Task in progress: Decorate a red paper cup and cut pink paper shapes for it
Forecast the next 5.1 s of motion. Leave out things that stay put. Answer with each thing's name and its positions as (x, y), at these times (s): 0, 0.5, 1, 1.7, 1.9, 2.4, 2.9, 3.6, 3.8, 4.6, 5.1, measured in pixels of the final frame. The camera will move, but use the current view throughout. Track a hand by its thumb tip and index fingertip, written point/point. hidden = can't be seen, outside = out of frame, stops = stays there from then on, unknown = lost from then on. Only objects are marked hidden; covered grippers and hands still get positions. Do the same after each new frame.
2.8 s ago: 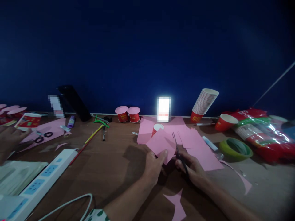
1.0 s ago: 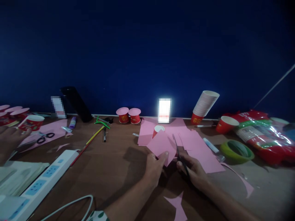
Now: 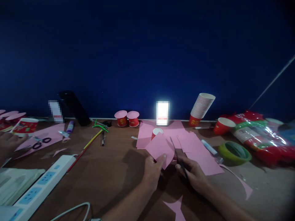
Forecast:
square piece of pink paper: (160, 149) (160, 148) (160, 148) (159, 147) (159, 146) (159, 146) (159, 146) (170, 153) (171, 154) (171, 151) (171, 150)
black-handled scissors: (177, 158) (178, 158) (177, 158) (177, 158) (177, 158) (177, 158) (177, 158) (188, 152) stops
left hand: (167, 154)/(167, 154) (166, 154)/(166, 155) (164, 153)/(165, 157) (164, 152)/(163, 159) (164, 152)/(163, 158) (163, 151)/(162, 157) (162, 151)/(162, 156) (173, 159)/(173, 160) (174, 160)/(173, 160) (173, 161)/(171, 168) (175, 162)/(173, 165)
right hand: (176, 165)/(172, 157) (177, 165)/(172, 157) (177, 165)/(172, 157) (177, 165)/(173, 158) (177, 165)/(172, 158) (176, 167)/(172, 159) (176, 167)/(172, 160) (181, 158)/(181, 149) (181, 158)/(181, 150) (179, 160)/(181, 155) (178, 160)/(181, 155)

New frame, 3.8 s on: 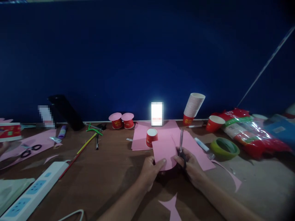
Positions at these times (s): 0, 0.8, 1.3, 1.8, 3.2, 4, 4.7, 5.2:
square piece of pink paper: (165, 153) (166, 151) (165, 149) (163, 151) (160, 148) stops
black-handled scissors: (181, 150) (181, 152) (181, 152) (178, 154) (175, 151) stops
left hand: (168, 159)/(167, 159) (167, 160)/(166, 167) (169, 160)/(168, 164) (168, 160)/(166, 160) (164, 157)/(162, 159) stops
right hand: (175, 156)/(175, 149) (172, 159)/(175, 153) (172, 159)/(174, 154) (169, 162)/(172, 155) (173, 157)/(177, 159) stops

